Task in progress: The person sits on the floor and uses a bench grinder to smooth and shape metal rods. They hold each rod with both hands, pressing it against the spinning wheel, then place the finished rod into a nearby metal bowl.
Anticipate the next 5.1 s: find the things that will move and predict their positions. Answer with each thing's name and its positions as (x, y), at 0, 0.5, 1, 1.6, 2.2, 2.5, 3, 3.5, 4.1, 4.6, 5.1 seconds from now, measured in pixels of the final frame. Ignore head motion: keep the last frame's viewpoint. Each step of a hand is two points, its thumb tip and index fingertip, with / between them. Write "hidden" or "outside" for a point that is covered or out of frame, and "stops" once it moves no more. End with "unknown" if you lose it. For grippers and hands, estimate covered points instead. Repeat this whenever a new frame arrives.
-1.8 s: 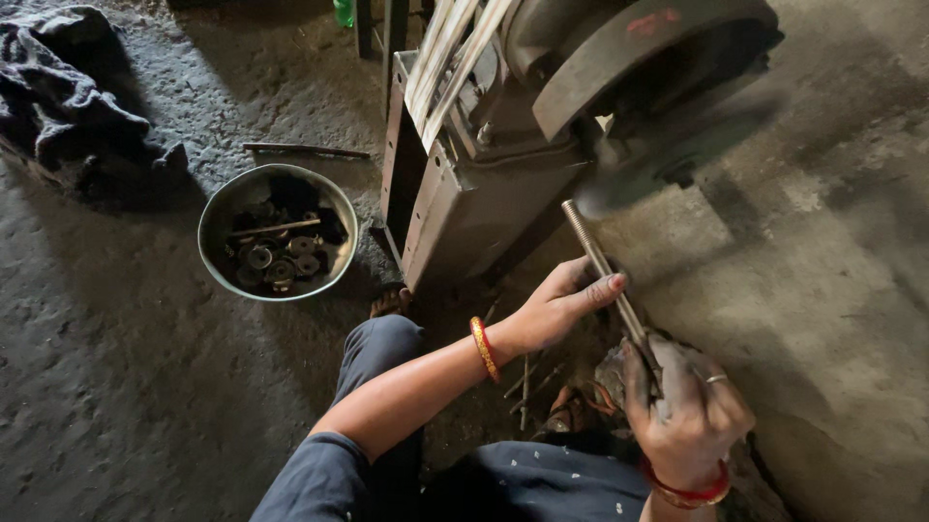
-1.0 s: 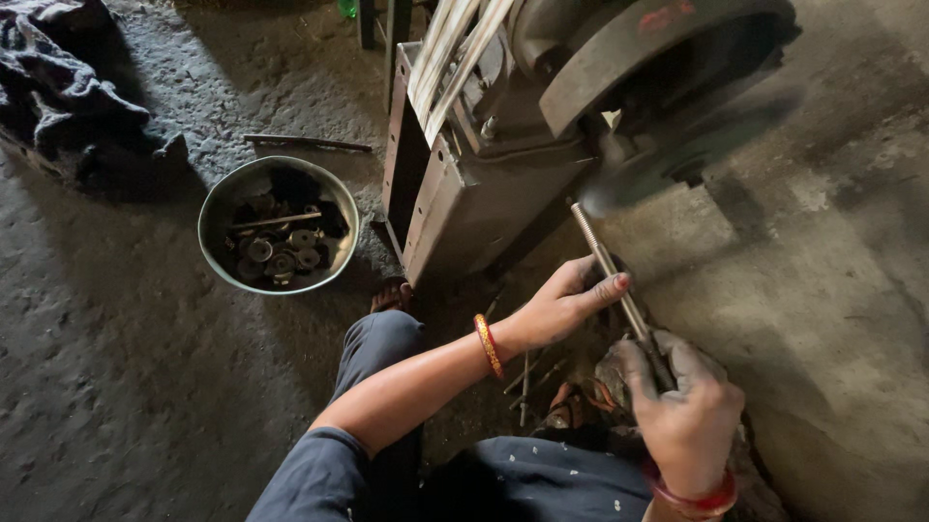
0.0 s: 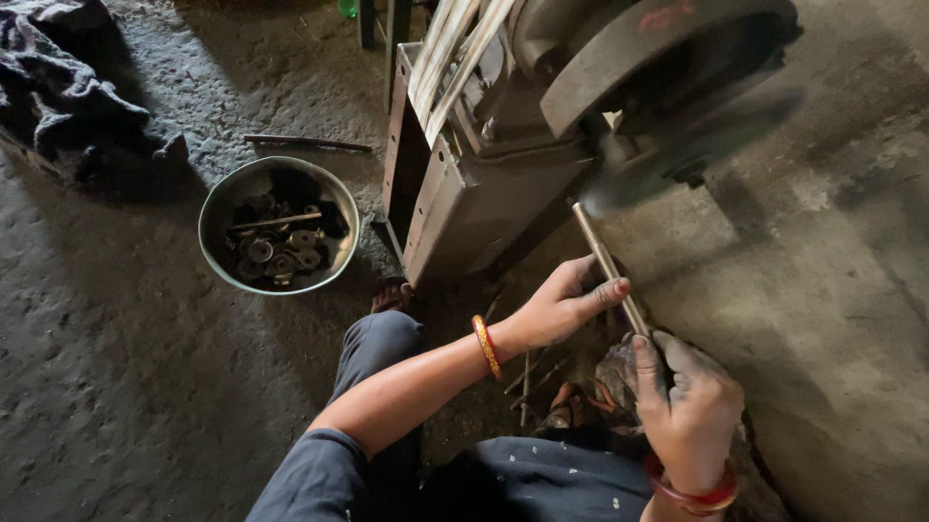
long metal rod: (623, 294) (616, 290) (622, 290) (621, 292) (586, 287) (557, 281) (557, 283) (553, 282) (557, 284) stops
left hand: (627, 287)/(632, 284) (619, 283)/(617, 282) (621, 282)/(625, 280) (623, 283)/(628, 281) (600, 302)/(580, 297) (584, 278)/(556, 282) (587, 277)/(564, 278) (585, 279)/(562, 279) (591, 281)/(568, 281) stops
right hand: (641, 336)/(651, 334) (628, 336)/(661, 321) (635, 334)/(648, 336) (650, 337)/(629, 353) (581, 357)/(583, 348) (542, 341)/(527, 324) (528, 335)/(514, 311) (520, 335)/(509, 312) (521, 334)/(511, 317) stops

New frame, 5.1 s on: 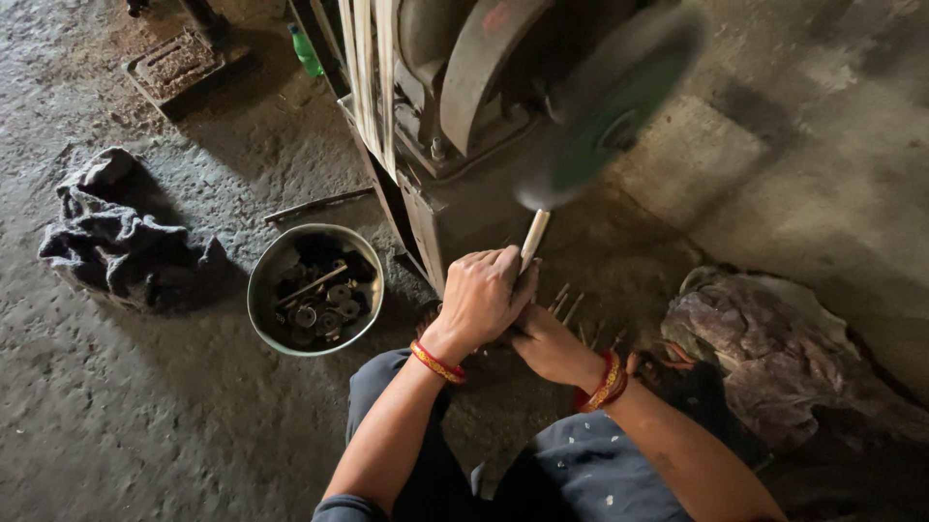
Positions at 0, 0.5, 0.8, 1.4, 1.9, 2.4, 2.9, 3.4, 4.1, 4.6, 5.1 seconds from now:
long metal rod: (518, 276) (514, 276) (513, 277) (514, 277) (536, 304) (535, 269) (537, 261) (525, 257) stops
left hand: (536, 268)/(511, 274) (533, 266)/(507, 273) (533, 265)/(509, 270) (533, 267)/(508, 272) (544, 301)/(533, 279) (535, 272)/(541, 267) (532, 244)/(554, 235) (518, 236)/(537, 236) (519, 238)/(538, 230) (523, 252)/(542, 246) (525, 244)/(544, 229)
right hand: (506, 334)/(490, 322) (504, 331)/(490, 323) (503, 330)/(494, 323) (507, 333)/(498, 326) (539, 314)/(532, 307) (585, 316)/(600, 305) (550, 314)/(574, 291) (543, 301)/(563, 296) (543, 302)/(562, 294) (549, 312)/(572, 309) (553, 305)/(570, 305)

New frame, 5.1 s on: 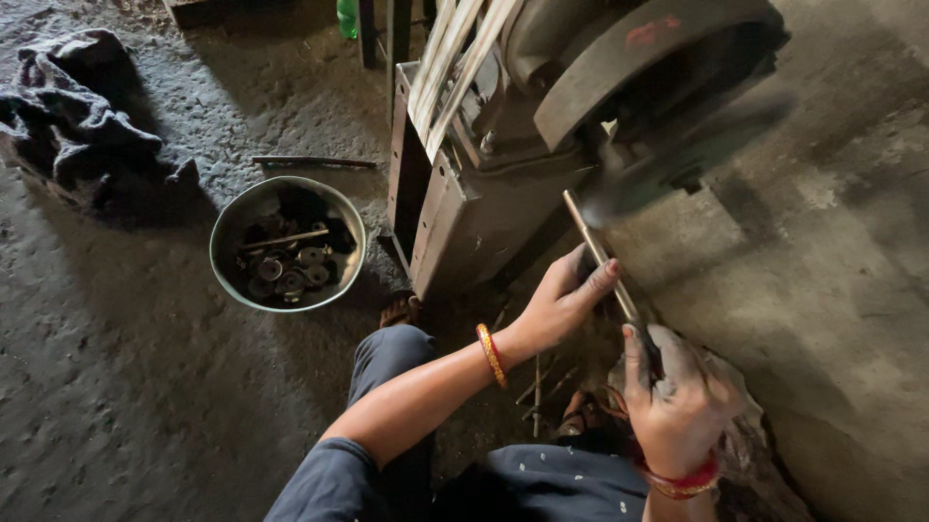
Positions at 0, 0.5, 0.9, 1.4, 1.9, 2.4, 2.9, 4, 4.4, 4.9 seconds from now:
long metal rod: (614, 281) (618, 292) (613, 281) (615, 288) (626, 305) (597, 334) (588, 325) (614, 267) (621, 270) (620, 260)
left hand: (616, 267)/(624, 259) (616, 277)/(621, 275) (615, 271)/(623, 261) (620, 282)/(626, 266) (630, 296)/(621, 298) (567, 356)/(564, 334) (581, 349)/(598, 325) (539, 221)/(548, 197) (550, 203)/(555, 188) (550, 197)/(553, 189)
right hand: (633, 328)/(649, 332) (627, 338)/(658, 337) (632, 329)/(651, 334) (635, 338)/(653, 341) (635, 356)/(661, 355) (669, 332)/(686, 312) (631, 357)/(622, 327) (660, 315)/(680, 308) (655, 314)/(684, 313) (651, 301)/(683, 300)

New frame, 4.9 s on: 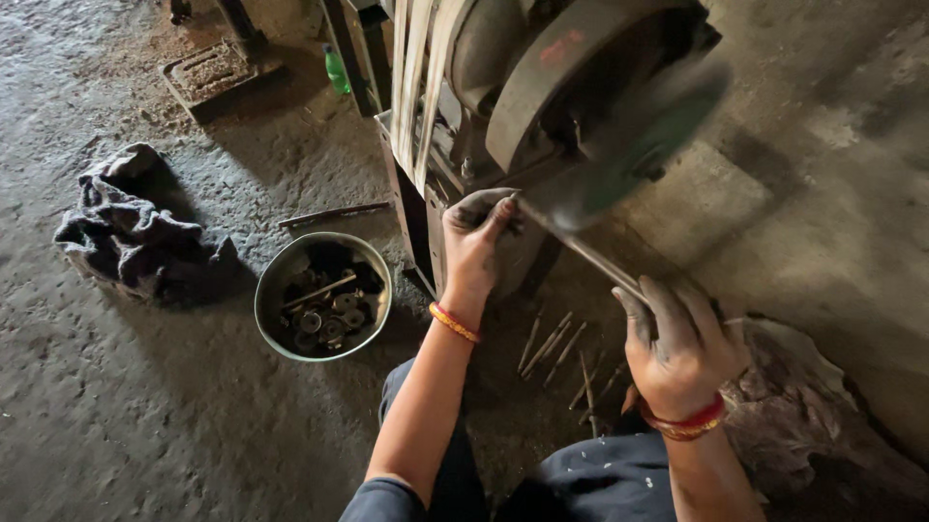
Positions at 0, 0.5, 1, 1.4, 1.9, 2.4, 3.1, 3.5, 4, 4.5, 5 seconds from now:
right hand: (620, 288)/(648, 282) (620, 289)/(647, 284) (620, 290)/(642, 288) (614, 287)/(635, 286) (623, 291)/(640, 291) (622, 281)/(632, 290) (628, 277)/(631, 297) (633, 284)/(632, 293) (621, 285)/(633, 292) (598, 280)/(626, 277) (618, 297)/(634, 296)

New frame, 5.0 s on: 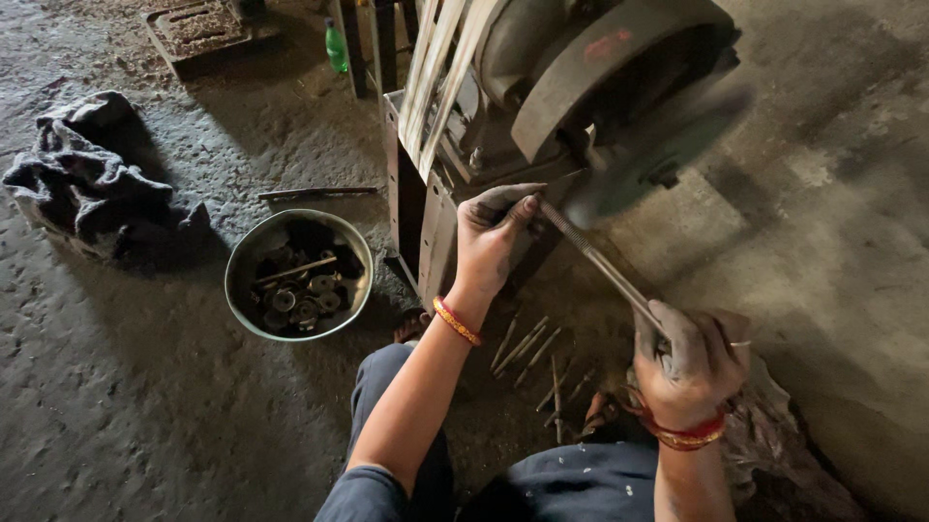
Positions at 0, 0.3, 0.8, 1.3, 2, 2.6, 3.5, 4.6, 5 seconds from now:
left hand: (536, 201)/(540, 187) (527, 193)/(531, 182) (537, 200)/(544, 190) (529, 191)/(530, 180) (536, 200)/(544, 191) (520, 186)/(525, 176) (528, 193)/(533, 182) stops
right hand: (636, 301)/(655, 300) (625, 288)/(646, 287) (627, 300)/(657, 296) (618, 293)/(649, 296) (625, 301)/(658, 302) (611, 283)/(640, 285) (615, 292)/(646, 291) (617, 281)/(644, 286) (618, 285)/(650, 284)

